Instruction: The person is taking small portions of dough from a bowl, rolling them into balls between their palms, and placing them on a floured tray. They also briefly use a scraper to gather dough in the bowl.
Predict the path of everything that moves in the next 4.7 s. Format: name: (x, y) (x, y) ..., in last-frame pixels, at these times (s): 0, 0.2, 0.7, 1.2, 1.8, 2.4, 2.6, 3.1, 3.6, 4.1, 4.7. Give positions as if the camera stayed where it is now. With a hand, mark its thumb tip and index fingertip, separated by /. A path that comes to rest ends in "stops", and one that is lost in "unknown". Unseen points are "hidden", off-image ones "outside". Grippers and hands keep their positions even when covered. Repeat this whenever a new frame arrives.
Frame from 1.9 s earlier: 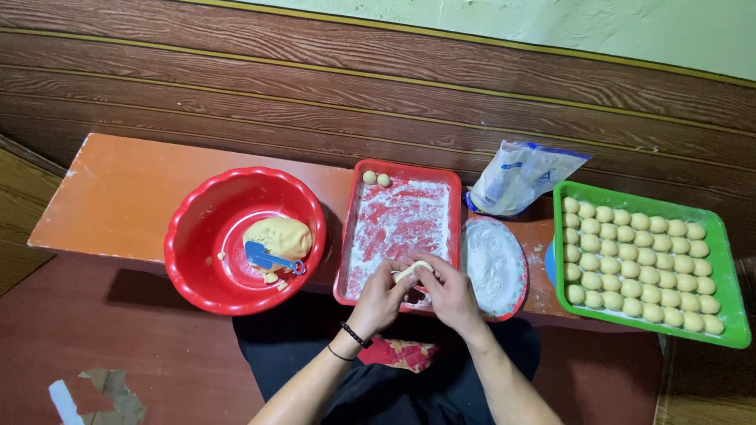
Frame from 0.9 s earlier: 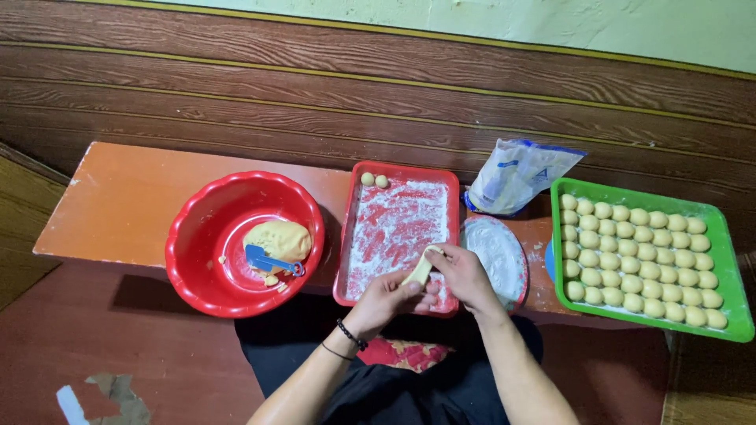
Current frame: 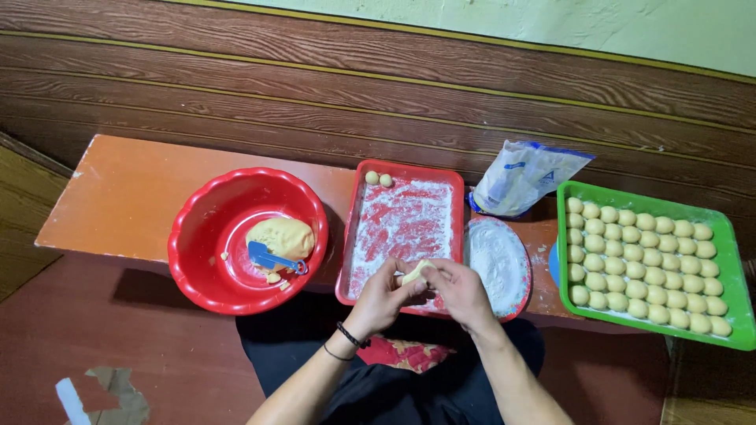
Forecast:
small piece of yellow dough: (415, 274) (418, 263) (417, 266) (407, 263) (413, 269) (418, 257) (412, 249) (413, 261) (392, 259) hidden hidden
left hand: (423, 279)/(415, 270) (421, 270)/(421, 269) (420, 276)/(422, 270) (412, 265)/(416, 266) (417, 273)/(414, 264) (410, 263)/(413, 255) (415, 258)/(416, 245) (422, 264)/(425, 256) (388, 234)/(401, 245) (416, 248)/(422, 226) (439, 293)/(432, 229)
right hand: (423, 268)/(416, 259) (425, 263)/(421, 254) (431, 257)/(426, 247) (417, 280)/(411, 255) (424, 268)/(418, 258) (433, 252)/(430, 239) (417, 265)/(420, 234) (424, 269)/(418, 248) (418, 277)/(411, 263) (457, 250)/(444, 207) (429, 316)/(429, 239)

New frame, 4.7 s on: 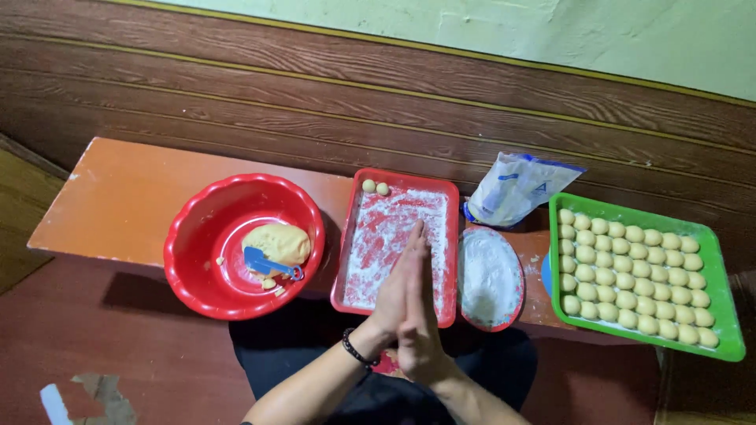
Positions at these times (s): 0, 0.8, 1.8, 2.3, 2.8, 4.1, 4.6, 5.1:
left hand: (434, 303)/(427, 240) (404, 258)/(428, 235) (448, 290)/(458, 255) (422, 283)/(439, 269) (390, 339)/(412, 265) (384, 258)/(408, 241) (416, 267)/(436, 269) (397, 272)/(422, 268)
right hand: (425, 325)/(424, 250) (408, 312)/(409, 247) (437, 318)/(442, 251) (444, 280)/(461, 235) (386, 300)/(414, 243) (379, 316)/(382, 247) (378, 311)/(378, 252) (389, 296)/(398, 232)

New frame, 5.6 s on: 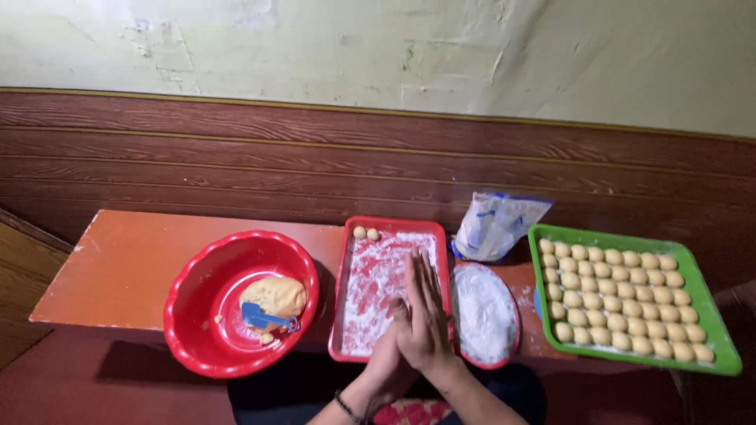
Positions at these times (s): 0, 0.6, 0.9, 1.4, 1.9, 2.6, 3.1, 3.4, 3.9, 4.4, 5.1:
small piece of yellow dough: hidden hidden hidden hidden (392, 304) (400, 303) (408, 296) (406, 300) (411, 302) (414, 300) (397, 295)
left hand: (410, 308)/(433, 293) (388, 306)/(430, 299) (364, 293)/(406, 279) (358, 302)/(381, 285) (383, 277)/(404, 287) (402, 303)/(412, 299) (405, 301)/(409, 297) (411, 308)/(406, 299) (413, 308)/(415, 308) (413, 303)/(422, 312) (405, 298)/(406, 309)
right hand: (386, 308)/(394, 265) (382, 331)/(384, 274) (369, 334)/(370, 282) (371, 336)/(376, 276) (430, 274)/(419, 245) (402, 315)/(398, 286) (411, 306)/(404, 289) (416, 305)/(410, 286) (421, 301)/(413, 288) (418, 294)/(404, 290) (412, 317)/(395, 279)

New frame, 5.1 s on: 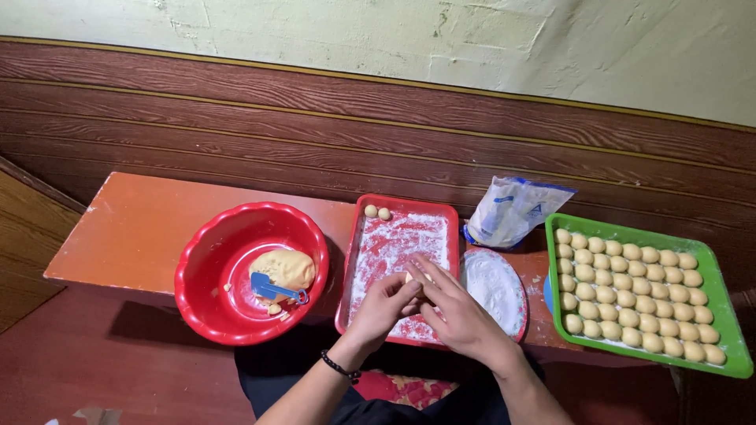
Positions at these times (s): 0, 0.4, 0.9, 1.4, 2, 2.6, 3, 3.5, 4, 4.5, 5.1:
small piece of yellow dough: (410, 279) (419, 280) (419, 285) (415, 287) (423, 294) (423, 291) (419, 297) (422, 290) (417, 278) (414, 282) (417, 290)
left hand: (418, 283)/(419, 293) (417, 285)/(420, 284) (415, 282)/(416, 284) (419, 289)/(422, 291) (425, 299)/(429, 301) (421, 289)/(430, 296) (423, 299)/(421, 294) (422, 300)/(424, 292) (422, 283)/(430, 278) (414, 284)/(417, 276) (421, 288)/(419, 284)
right hand: (425, 302)/(409, 262) (424, 292)/(420, 274) (421, 297)/(410, 271) (426, 292)/(424, 257) (424, 286)/(416, 269) (424, 299)/(417, 271) (417, 300)/(413, 280) (428, 291)/(421, 278) (424, 296)/(424, 264) (418, 296)/(420, 271) (424, 295)/(415, 279)

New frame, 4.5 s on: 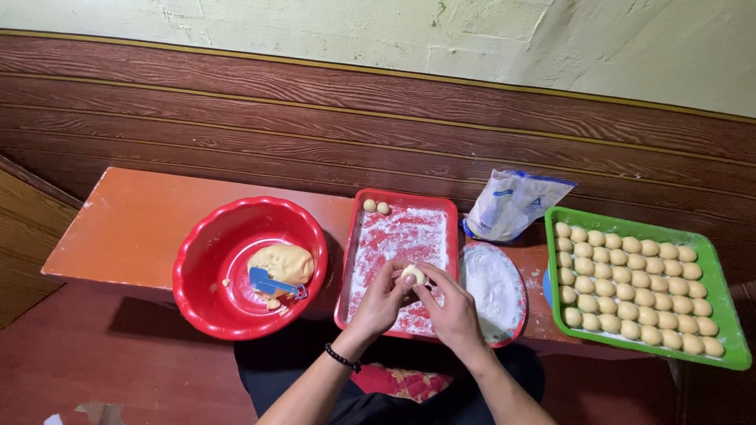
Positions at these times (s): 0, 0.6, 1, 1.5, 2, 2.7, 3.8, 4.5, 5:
left hand: (414, 278)/(416, 269) (421, 281)/(418, 277) (425, 286)/(422, 279) (433, 289)/(436, 287) (422, 289)/(429, 288) (419, 274)/(423, 280) (420, 286)/(430, 293) (420, 292)/(429, 301) (411, 279)/(417, 293)
right hand: (417, 289)/(419, 264) (423, 288)/(414, 273) (424, 285)/(420, 270) (429, 272)/(419, 260) (430, 268)/(422, 256) (411, 287)/(408, 268) (423, 290)/(414, 271) (427, 274)/(417, 272) (422, 294)/(404, 267)

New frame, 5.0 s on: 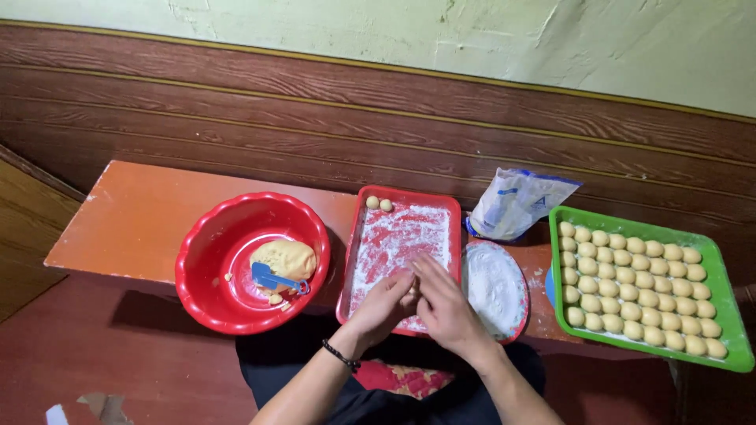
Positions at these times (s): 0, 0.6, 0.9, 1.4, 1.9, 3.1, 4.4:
small piece of yellow dough: (424, 278) (419, 276) (418, 277) (405, 269) (407, 288) hidden hidden
left hand: (413, 276)/(419, 290) (427, 284)/(428, 283) (424, 283)/(425, 285) (413, 273)/(417, 281) (401, 260)/(415, 273) (390, 277)/(436, 273) (397, 262)/(433, 253)
right hand: (424, 292)/(407, 264) (425, 279)/(419, 266) (431, 275)/(424, 262) (415, 298)/(407, 277) (410, 290)/(410, 275) (382, 333)/(384, 268) (403, 300)/(417, 240)

